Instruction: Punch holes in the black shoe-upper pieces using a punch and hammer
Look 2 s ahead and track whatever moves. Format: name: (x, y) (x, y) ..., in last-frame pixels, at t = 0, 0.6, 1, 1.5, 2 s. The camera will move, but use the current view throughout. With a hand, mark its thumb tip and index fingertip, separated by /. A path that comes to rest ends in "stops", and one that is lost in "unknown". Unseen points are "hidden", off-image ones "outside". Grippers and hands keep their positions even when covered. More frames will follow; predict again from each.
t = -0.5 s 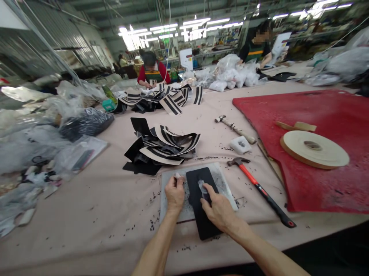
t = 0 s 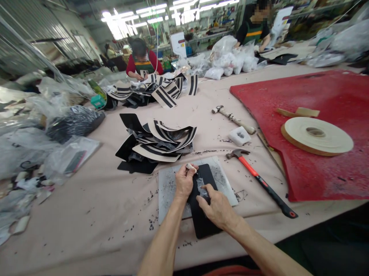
claw hammer with orange and black handle: (260, 180) (260, 180) (260, 184) (236, 173) hidden
small metal hole punch: (190, 167) (196, 168) (197, 169) (197, 173) (197, 170)
left hand: (194, 167)/(193, 166) (197, 169)/(199, 168) (199, 171)/(201, 170) stops
right hand: (200, 196)/(201, 189) (215, 185)/(213, 178) (251, 178)/(254, 180) (230, 171)/(237, 176) unknown

